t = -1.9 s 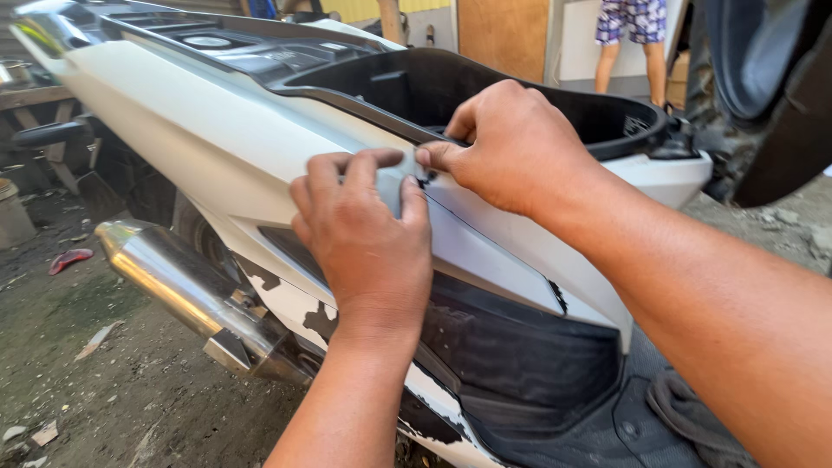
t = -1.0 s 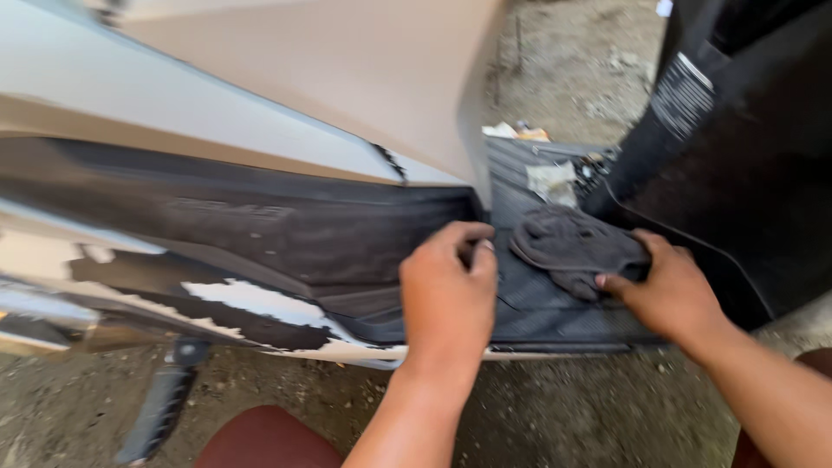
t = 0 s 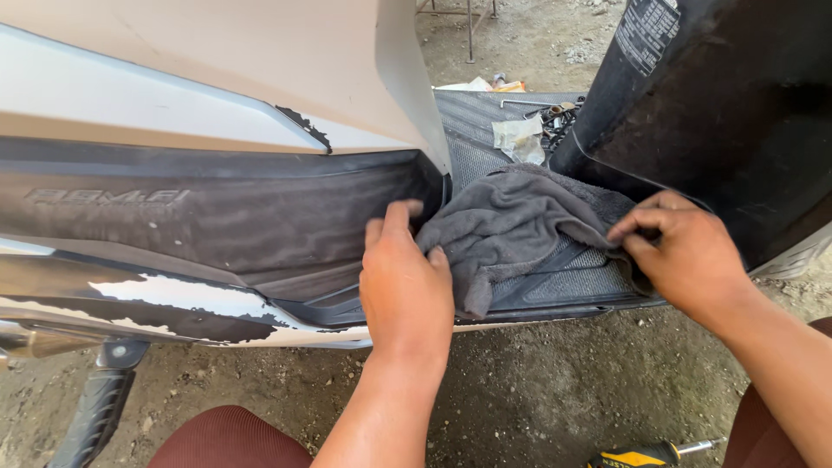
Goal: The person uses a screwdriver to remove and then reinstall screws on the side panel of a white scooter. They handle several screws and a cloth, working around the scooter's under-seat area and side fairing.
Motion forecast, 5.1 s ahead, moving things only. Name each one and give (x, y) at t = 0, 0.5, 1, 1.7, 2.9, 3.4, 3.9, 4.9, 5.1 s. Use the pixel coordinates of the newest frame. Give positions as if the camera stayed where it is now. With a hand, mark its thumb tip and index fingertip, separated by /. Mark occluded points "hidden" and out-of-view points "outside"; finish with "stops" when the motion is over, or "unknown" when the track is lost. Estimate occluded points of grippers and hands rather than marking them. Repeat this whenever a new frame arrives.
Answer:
dark gray cloth: (526, 231) (510, 238) (586, 251) (522, 239) (369, 14) stops
yellow and black screwdriver: (653, 455) (653, 455) (653, 455) (653, 455) (653, 455) (628, 455) (630, 444) hidden hidden
small dark screw: hidden hidden hidden hidden hidden hidden hidden (260, 112) outside
small dark screw: hidden hidden hidden hidden hidden hidden (515, 348) (279, 181) (92, 82)
left hand: (434, 252)/(414, 210) (544, 269)/(578, 216) (560, 215)/(553, 208) (565, 221)/(567, 218) (590, 327)/(592, 342) (517, 337)/(517, 343) (504, 346)/(504, 333) (218, 105)/(268, 103) outside
right hand: (623, 236)/(612, 232) (614, 226)/(604, 206) (617, 226)/(614, 211) (660, 259)/(648, 263) (687, 407)/(671, 385) (638, 436)/(648, 463) (644, 457)/(647, 441) (388, 201)/(403, 156) (195, 19)/(279, 46)

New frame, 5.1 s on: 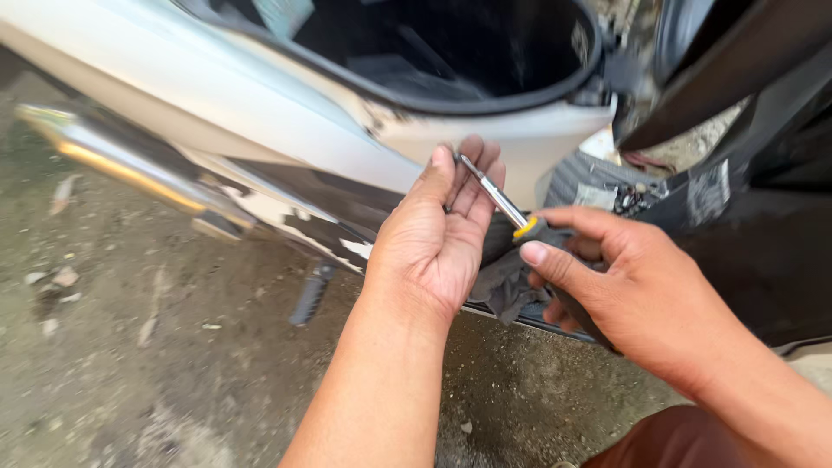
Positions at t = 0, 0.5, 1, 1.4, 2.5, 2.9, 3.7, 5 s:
yellow and black screwdriver: (538, 239) hidden hidden hidden (372, 162) (352, 134) (317, 78) (314, 112)
small dark screw: (454, 152) (440, 7) (326, 64) (390, 135) (410, 184) (390, 170) (395, 178) (388, 156)
left hand: (435, 154)/(461, 150) outside/(469, 3) (294, 48)/(345, 59) (366, 123)/(393, 140) (400, 178)/(413, 190) (380, 169)/(398, 180) (385, 176)/(401, 189) (392, 173)/(406, 190)
right hand: (530, 255)/(527, 224) (753, 213)/(656, 202) unknown

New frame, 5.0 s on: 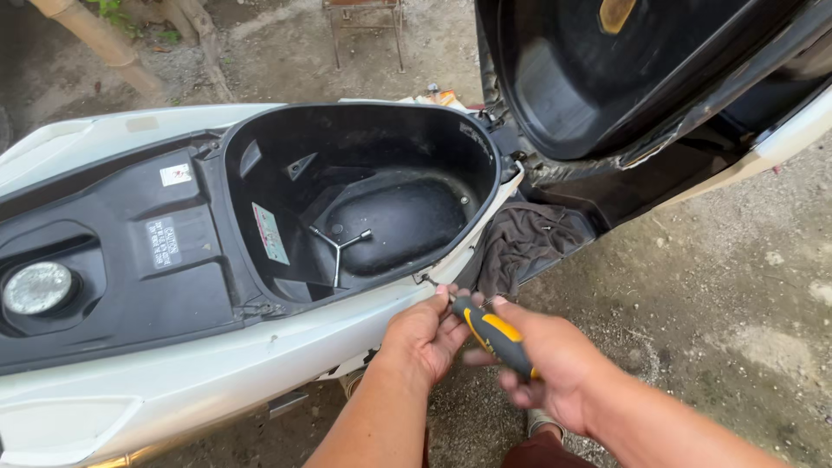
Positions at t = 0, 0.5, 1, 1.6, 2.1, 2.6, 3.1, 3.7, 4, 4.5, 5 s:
yellow and black screwdriver: (487, 331) (481, 312) (480, 317) (488, 316) (483, 320) (484, 327) (484, 326) (476, 328) (482, 331) (516, 334) outside
left hand: (440, 286)/(454, 289) (445, 280)/(452, 288) (441, 279)/(450, 287) (436, 288)/(453, 288) (440, 283)/(453, 286) (436, 285)/(445, 285) (435, 288)/(438, 282) (431, 288)/(435, 284) (434, 286)/(438, 283) (420, 282)/(428, 265) outside/(260, 435)
right hand: (483, 320)/(479, 330) (485, 315)/(486, 329) (463, 328)/(479, 297) (482, 294)/(472, 310) (486, 307)/(477, 325) (468, 306)/(463, 328) (473, 300)/(464, 322) (467, 312)/(466, 316) (458, 310)/(454, 315) (501, 306)/(492, 327) outside

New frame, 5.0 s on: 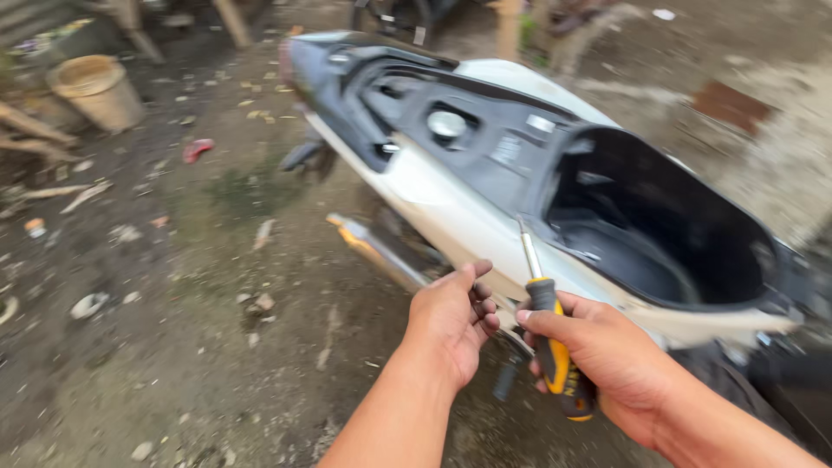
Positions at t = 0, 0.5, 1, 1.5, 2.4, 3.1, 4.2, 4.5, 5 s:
yellow and black screwdriver: (551, 325) (245, 252) (113, 197) (154, 102) (284, 7) outside outside outside outside
small dark screw: hidden hidden hidden hidden outside outside outside outside (747, 6)
left hand: (468, 267)/(487, 265) (188, 192)/(206, 211) (34, 191)/(57, 197) (108, 96)/(123, 103) outside outside outside outside (770, 20)/(762, 41)
right hand: (533, 313)/(532, 328) (232, 244)/(236, 241) (98, 184)/(108, 196) (142, 88)/(151, 96) outside/(297, 4) outside outside outside (765, 5)/(755, 18)

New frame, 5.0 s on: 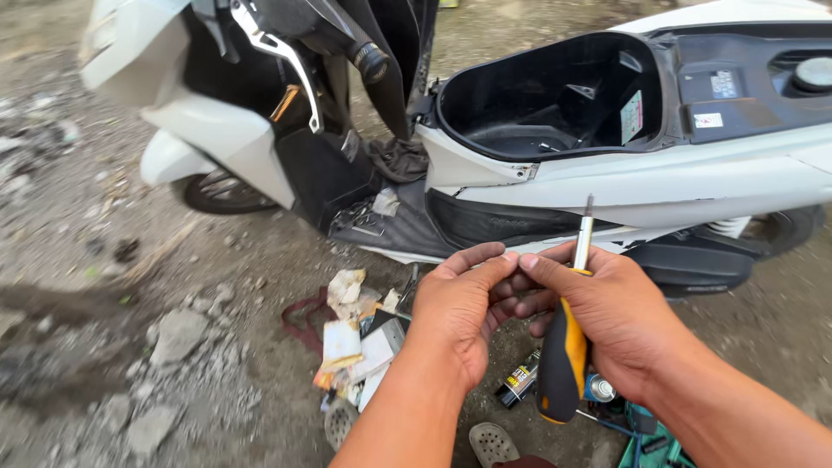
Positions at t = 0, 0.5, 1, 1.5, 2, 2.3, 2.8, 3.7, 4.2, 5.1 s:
yellow and black screwdriver: (569, 319) (505, 342) (472, 352) (453, 399) (446, 418) (431, 451) outside outside (433, 427) (487, 291)
small dark screw: (519, 353) (486, 288) (467, 319) hidden hidden hidden hidden hidden hidden hidden
left hand: (506, 256)/(499, 248) (393, 298)/(402, 296) (408, 297)/(415, 302) (424, 366)/(427, 369) outside outside outside/(378, 467) (399, 402)/(404, 411) (421, 356)/(423, 362) (469, 242)/(479, 255)
right hand: (528, 259)/(524, 269) (494, 278)/(481, 277) (466, 300)/(465, 288) (445, 356)/(448, 352) (431, 390)/(431, 391) (416, 416)/(415, 419) outside outside (422, 392)/(422, 393) (466, 260)/(475, 261)

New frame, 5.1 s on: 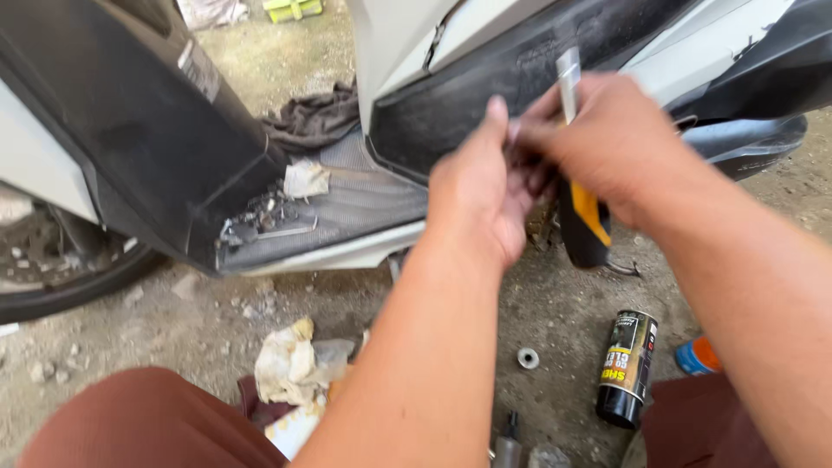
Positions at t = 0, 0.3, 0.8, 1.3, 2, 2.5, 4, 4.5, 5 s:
yellow and black screwdriver: (578, 182) (574, 139) outside outside outside hidden outside outside outside
left hand: (500, 102)/(526, 126) (472, 104)/(490, 91) outside outside outside (433, 16)/outside (436, 23)/(416, 62) (444, 47)/(413, 66) (448, 57)/(417, 51)
right hand: (511, 134)/(524, 138) (504, 79)/(504, 56) outside outside outside outside outside outside outside

